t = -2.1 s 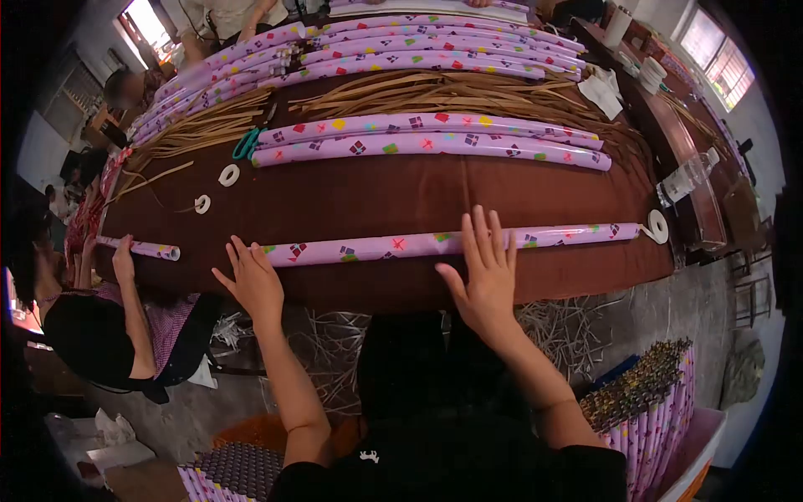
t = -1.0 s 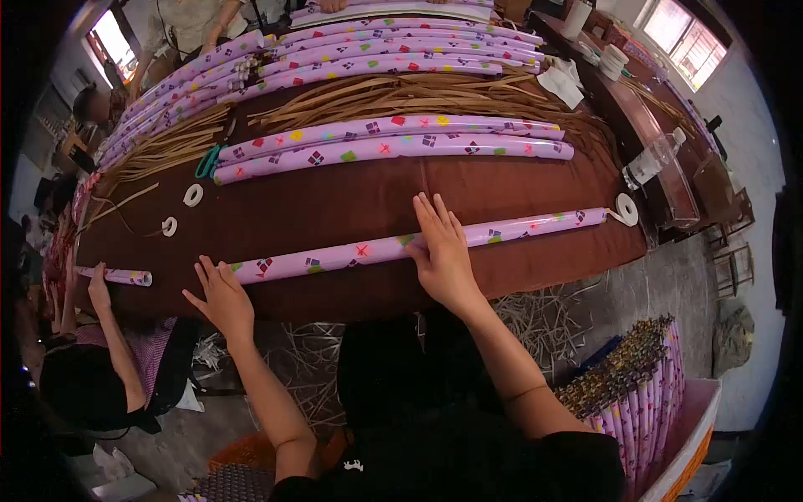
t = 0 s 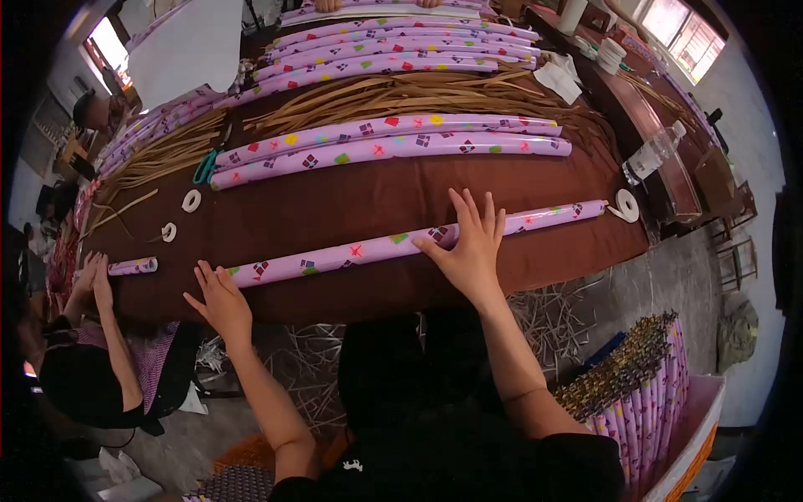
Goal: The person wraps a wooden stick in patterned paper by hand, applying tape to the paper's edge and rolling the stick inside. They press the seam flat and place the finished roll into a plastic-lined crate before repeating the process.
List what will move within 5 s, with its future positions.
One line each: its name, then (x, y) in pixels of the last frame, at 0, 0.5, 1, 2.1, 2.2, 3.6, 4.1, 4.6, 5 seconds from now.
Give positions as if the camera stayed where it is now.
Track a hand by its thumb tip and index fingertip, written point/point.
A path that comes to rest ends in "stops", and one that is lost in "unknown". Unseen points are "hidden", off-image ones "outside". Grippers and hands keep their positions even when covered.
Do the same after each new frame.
purple patterned wrapped stick: (404, 243) (400, 242) (394, 243) (404, 236) (411, 236) (579, 151) (684, 307) (689, 329) (697, 344)
left hand: (221, 269)/(200, 262) (244, 262)/(205, 254) (320, 245)/(293, 221) (284, 266)/(283, 240) (284, 267)/(283, 241) (459, 149)/(476, 105) (444, 187)/(451, 165) (442, 182)/(448, 164) (437, 177)/(439, 161)
right hand: (423, 239)/(453, 192) (443, 229)/(443, 203) unknown

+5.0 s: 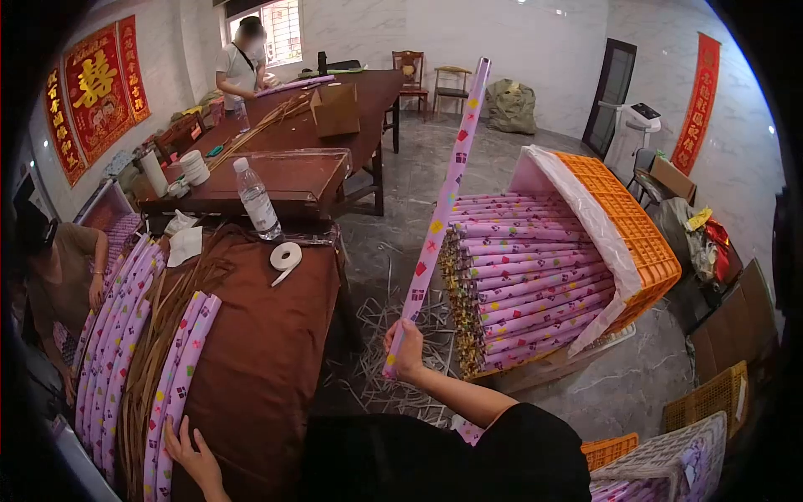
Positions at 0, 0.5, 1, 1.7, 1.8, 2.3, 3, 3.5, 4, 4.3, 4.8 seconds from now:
purple patterned wrapped stick: (440, 216) (476, 250) (526, 242) hidden hidden hidden hidden hidden hidden hidden hidden
purple patterned paper roll with loose flap: (176, 395) (176, 395) (176, 395) (176, 395) (176, 395) (176, 395) (193, 418) (199, 412) (238, 428) (245, 443) (260, 458)
left hand: (190, 432)/(182, 420) (190, 428)/(182, 417) (194, 429)/(186, 419) outside outside unknown
right hand: (405, 318)/(392, 332) (424, 278)/(422, 286) (495, 234)/(494, 246) (390, 250)/(400, 253) (357, 260)/(367, 261) (194, 384)/(195, 376) (185, 409)/(169, 403) (191, 411)/(172, 408) (224, 432)/(200, 433) (237, 450)/(205, 449) (270, 484)/(260, 479)

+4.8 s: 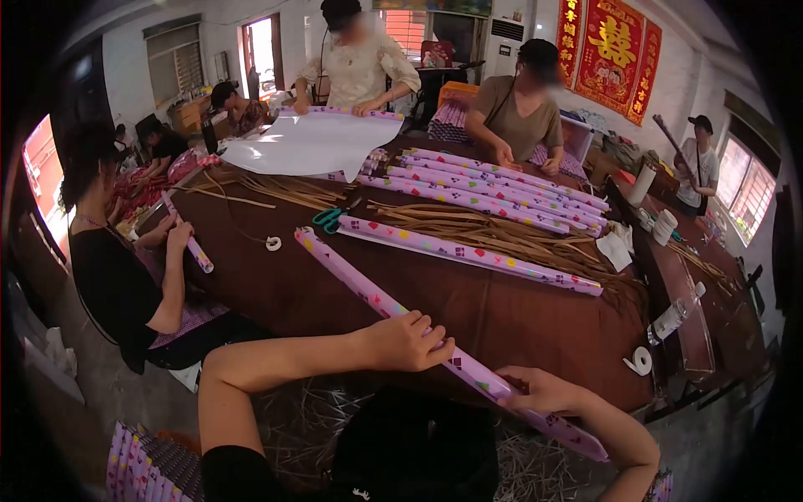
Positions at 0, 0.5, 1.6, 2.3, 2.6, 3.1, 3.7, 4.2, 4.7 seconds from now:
purple patterned paper roll with loose flap: (449, 355) (475, 278) (504, 356) (480, 372) (488, 370) (484, 365) (489, 364) (460, 357) (451, 362)
white tape roll: (642, 360) (642, 360) (642, 360) (642, 360) (642, 360) (642, 360) (642, 360) (644, 359) (588, 304)
left hand: (432, 348)/(446, 339) (455, 330)/(492, 297) (490, 363)/(505, 347) (435, 368)/(452, 345) (393, 347)/(416, 329) (390, 347)/(411, 328) (428, 364)/(438, 341) stops
right hand: (497, 399)/(488, 383) (502, 351)/(504, 325) (539, 377)/(550, 360) (531, 402)/(552, 374) (556, 396)/(573, 380) (553, 383)/(561, 372) (554, 381)/(565, 361) (646, 369)/(646, 360) (606, 307)/(593, 296)

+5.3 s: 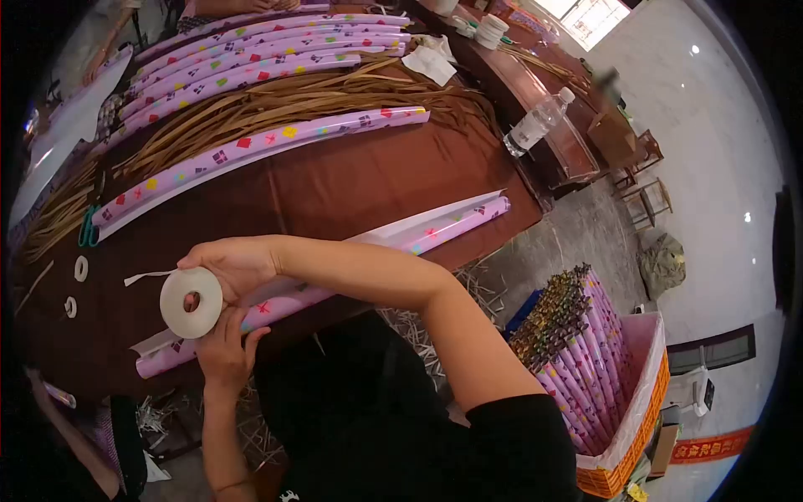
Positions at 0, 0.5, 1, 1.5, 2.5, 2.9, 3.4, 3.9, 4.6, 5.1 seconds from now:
purple patterned paper roll with loose flap: (329, 276) (286, 295) (264, 313) (269, 312) (277, 305) (269, 309) stops
white tape roll: (191, 302) (180, 325) (176, 323) (181, 347) (189, 325) (196, 326) (194, 323) (194, 310) (194, 296) (197, 293)
left hand: (264, 330)/(242, 309) (263, 335)/(246, 315) (240, 346)/(216, 331) (156, 370)/(152, 363) (148, 348)/(148, 346) (141, 346)/(140, 336) (145, 350)/(130, 329) (140, 345)/(125, 334) (135, 339)/(118, 328) (136, 338)/(117, 325)
right hand: (177, 266)/(170, 306) (166, 296)/(169, 324) (166, 299)/(174, 320) (193, 364)/(193, 347) (194, 348)/(171, 329) (195, 341)/(185, 341) (195, 340)/(186, 323) (189, 330)/(184, 311) (193, 308)/(179, 289) (194, 304)/(182, 285)

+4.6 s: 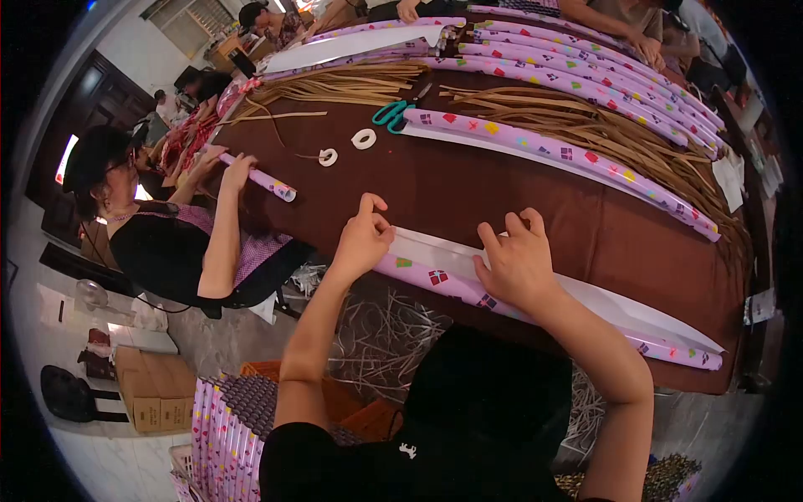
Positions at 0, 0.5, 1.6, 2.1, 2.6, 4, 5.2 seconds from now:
purple patterned paper roll with loose flap: (540, 305) (537, 305) (550, 307) (548, 308) (556, 314) (570, 317) (589, 323)
white tape roll: (496, 248) (498, 248) (498, 244) (504, 254) (668, 323) (647, 306) (711, 338)
left hand: (390, 230)/(380, 209) (392, 230)/(381, 206) (434, 252)/(435, 232) (472, 280)/(469, 259) (468, 279)/(467, 254) (538, 306)/(535, 281) (612, 330)/(616, 300)
right hand: (483, 256)/(486, 233) (485, 252)/(490, 231) (483, 256)/(489, 228) (489, 257)/(504, 229) (645, 307)/(670, 294) (629, 296)/(656, 281) (698, 329)/(721, 320)

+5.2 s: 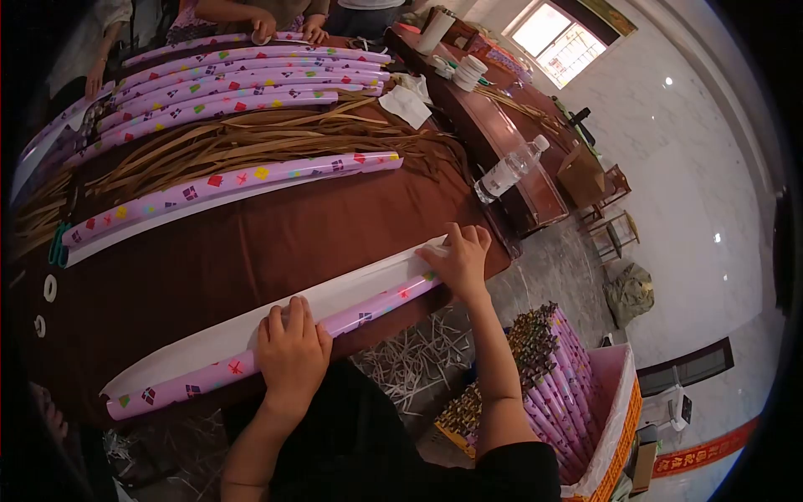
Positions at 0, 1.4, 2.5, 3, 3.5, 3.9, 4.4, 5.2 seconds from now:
purple patterned paper roll with loose flap: (304, 329) (282, 340) (304, 334) (303, 331) (275, 327) (292, 323) (292, 320) (278, 330)
white tape roll: (444, 250) (408, 265) (456, 251) (445, 255) (458, 254) (471, 249) (467, 245) hidden
left hand: (318, 328)/(300, 302) (391, 305)/(374, 290) (391, 303)/(373, 283) (395, 293)/(379, 287) (428, 256)/(421, 246) (439, 259)/(435, 251) (440, 252)/(435, 247) (442, 251)/(438, 246)
right hand: (422, 252)/(444, 229) (389, 266)/(415, 242) (439, 250)/(460, 228) (434, 251)/(451, 226) (450, 258)/(465, 229) (457, 256)/(476, 241) (453, 251)/(466, 232) (451, 258)/(451, 255)

